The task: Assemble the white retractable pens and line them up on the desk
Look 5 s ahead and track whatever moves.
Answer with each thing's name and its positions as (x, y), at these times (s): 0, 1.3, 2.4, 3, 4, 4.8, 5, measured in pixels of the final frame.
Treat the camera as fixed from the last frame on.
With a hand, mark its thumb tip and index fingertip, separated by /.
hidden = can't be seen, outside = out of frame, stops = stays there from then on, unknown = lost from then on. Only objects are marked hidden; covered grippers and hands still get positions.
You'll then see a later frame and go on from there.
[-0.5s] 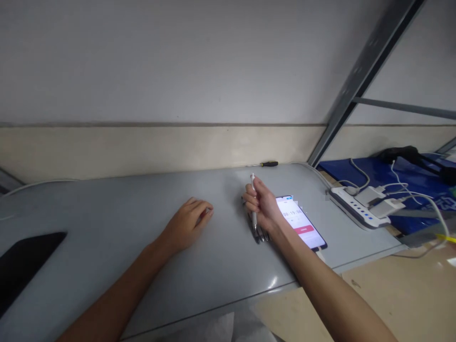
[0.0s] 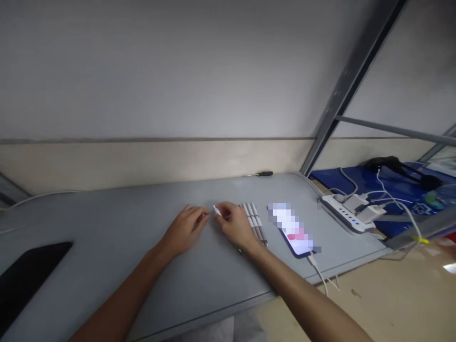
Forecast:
bunch of white retractable pens: (254, 222) (230, 216) (209, 214) (204, 215) (203, 211) (200, 229) (200, 231)
left hand: (209, 218)/(210, 220) (203, 213)/(203, 216) (216, 208)/(217, 199) (210, 204)/(210, 195) (220, 213)/(212, 217) (220, 221)/(224, 213) (221, 220)/(224, 213)
right hand: (217, 214)/(214, 211) (228, 229)/(228, 224) (197, 234)/(196, 217) (194, 238)/(196, 221) unknown

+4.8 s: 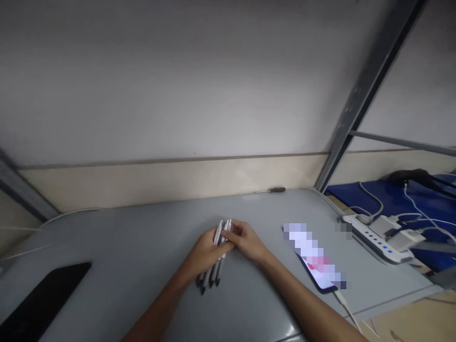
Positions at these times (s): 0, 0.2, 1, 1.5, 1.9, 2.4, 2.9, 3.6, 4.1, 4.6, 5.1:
bunch of white retractable pens: (215, 254) (215, 255) (208, 253) (208, 255) (207, 257) (207, 257) (205, 258) (203, 258) (198, 256) (197, 256) (198, 279)
white retractable pen: hidden (227, 251) (240, 248) (241, 253) (239, 257) (239, 258) (232, 256) (233, 255) (245, 249) stops
left hand: (234, 243)/(238, 234) (236, 242)/(237, 234) (215, 238)/(208, 228) (216, 231)/(209, 227) (217, 228)/(210, 226) (216, 227)/(211, 225) (212, 228)/(211, 228) (214, 231)/(212, 229) (209, 231)/(208, 229) (205, 229)/(198, 224) (189, 236)/(191, 227)
right hand: (220, 234)/(222, 235) (223, 234)/(224, 231) (228, 227)/(229, 232) (225, 235)/(223, 239) (223, 247)/(216, 243) (223, 248)/(219, 250) (219, 254)/(212, 246) (219, 254)/(208, 248) (233, 222)/(228, 230) (233, 222)/(231, 231) (232, 225)/(234, 234)

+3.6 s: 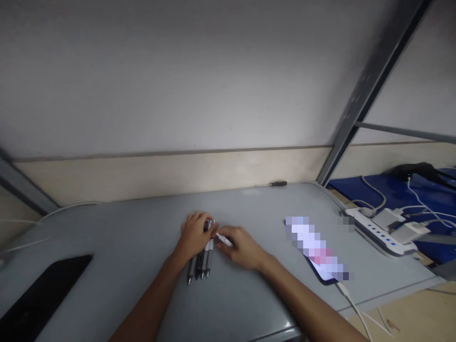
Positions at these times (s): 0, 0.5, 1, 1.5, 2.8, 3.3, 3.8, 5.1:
bunch of white retractable pens: (204, 250) (199, 248) (198, 248) (199, 271) stops
white retractable pen: (234, 247) (246, 242) (243, 242) (243, 243) (230, 217) (231, 222) (227, 220) (232, 223)
left hand: (215, 224)/(213, 223) (209, 224)/(208, 222) (205, 222)/(199, 217) (190, 229)/(191, 220) (222, 220)/(223, 220) (225, 225)/(226, 230) (220, 223)/(220, 231) (224, 225)/(225, 230)
right hand: (219, 246)/(209, 241) (233, 215)/(229, 223) (234, 215)/(232, 223) (233, 218)/(234, 227) (250, 210)/(248, 219) (248, 216)/(250, 231) (245, 218)/(243, 226) (246, 223)/(243, 224)

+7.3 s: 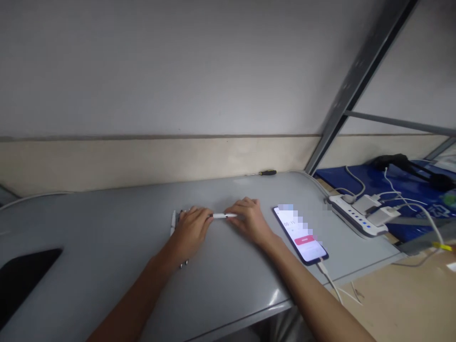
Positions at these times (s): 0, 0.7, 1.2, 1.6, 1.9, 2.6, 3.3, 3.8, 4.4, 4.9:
white retractable pen: (216, 216) (217, 212) (216, 209) (217, 212) (219, 214) (217, 213) (213, 216) (251, 215) (256, 218) (256, 219)
left hand: (213, 218)/(213, 224) (211, 214)/(214, 217) (210, 213)/(213, 216) (211, 214)/(215, 215) (212, 216)/(216, 216) (212, 215)/(216, 217) (202, 218)/(206, 226) (212, 217)/(212, 218) (194, 218)/(191, 212) (191, 221)/(193, 215)
right hand: (228, 219)/(224, 216) (233, 210)/(233, 216) (233, 208)/(233, 205) (235, 205)/(237, 213) (236, 204)/(241, 217) (233, 209)/(236, 215) (229, 214)/(230, 222) (253, 187)/(245, 192) (263, 189)/(265, 208) (262, 190)/(265, 207)

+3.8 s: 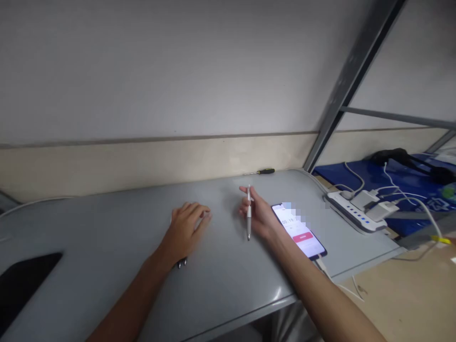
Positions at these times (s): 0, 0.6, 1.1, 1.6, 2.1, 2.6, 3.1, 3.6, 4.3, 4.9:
white retractable pen: (249, 214) (254, 217) (253, 217) (252, 218) (250, 216) (244, 220) (247, 217) (251, 216) (255, 230) (262, 247)
white retractable pen: hidden hidden hidden hidden hidden (187, 235) (190, 239) (192, 238) (209, 232) (219, 210)
left hand: (210, 217)/(210, 218) (193, 218)/(190, 213) (190, 222)/(192, 215) (190, 220)/(191, 213) (192, 219)/(191, 213) (191, 220)/(192, 217) (196, 221)/(199, 216) (197, 222)/(201, 214) (217, 223)/(219, 214) (212, 216)/(215, 216)
right hand: (250, 186)/(242, 191) (260, 188)/(263, 206) (259, 188)/(263, 205) (259, 187)/(263, 206) (255, 187)/(254, 199) (239, 199)/(238, 204) (243, 210)/(244, 208) (248, 211)/(246, 206) (224, 222)/(217, 208) (238, 198)/(239, 202)

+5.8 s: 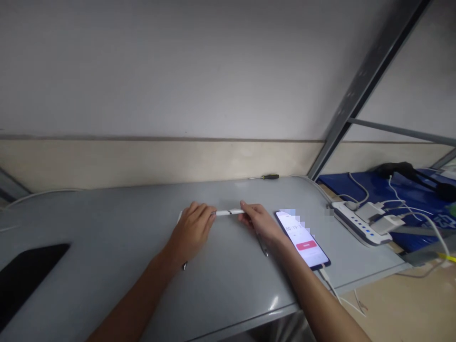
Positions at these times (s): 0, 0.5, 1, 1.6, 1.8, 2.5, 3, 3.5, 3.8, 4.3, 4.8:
left hand: (214, 215)/(216, 218) (205, 213)/(209, 221) (208, 214)/(213, 216) (207, 211)/(209, 216) (210, 212)/(211, 216) (212, 214)/(214, 217) (205, 212)/(213, 208) (204, 211)/(210, 209) (210, 215)/(215, 215) stops
right hand: (241, 200)/(240, 221) (234, 211)/(231, 205) (235, 209)/(235, 214) (234, 209)/(237, 216) (235, 207)/(237, 217) (235, 209)/(233, 215) (243, 209)/(237, 206) (245, 207)/(239, 203) (237, 212)/(230, 209) (235, 208)/(232, 212) (234, 211)/(236, 214)

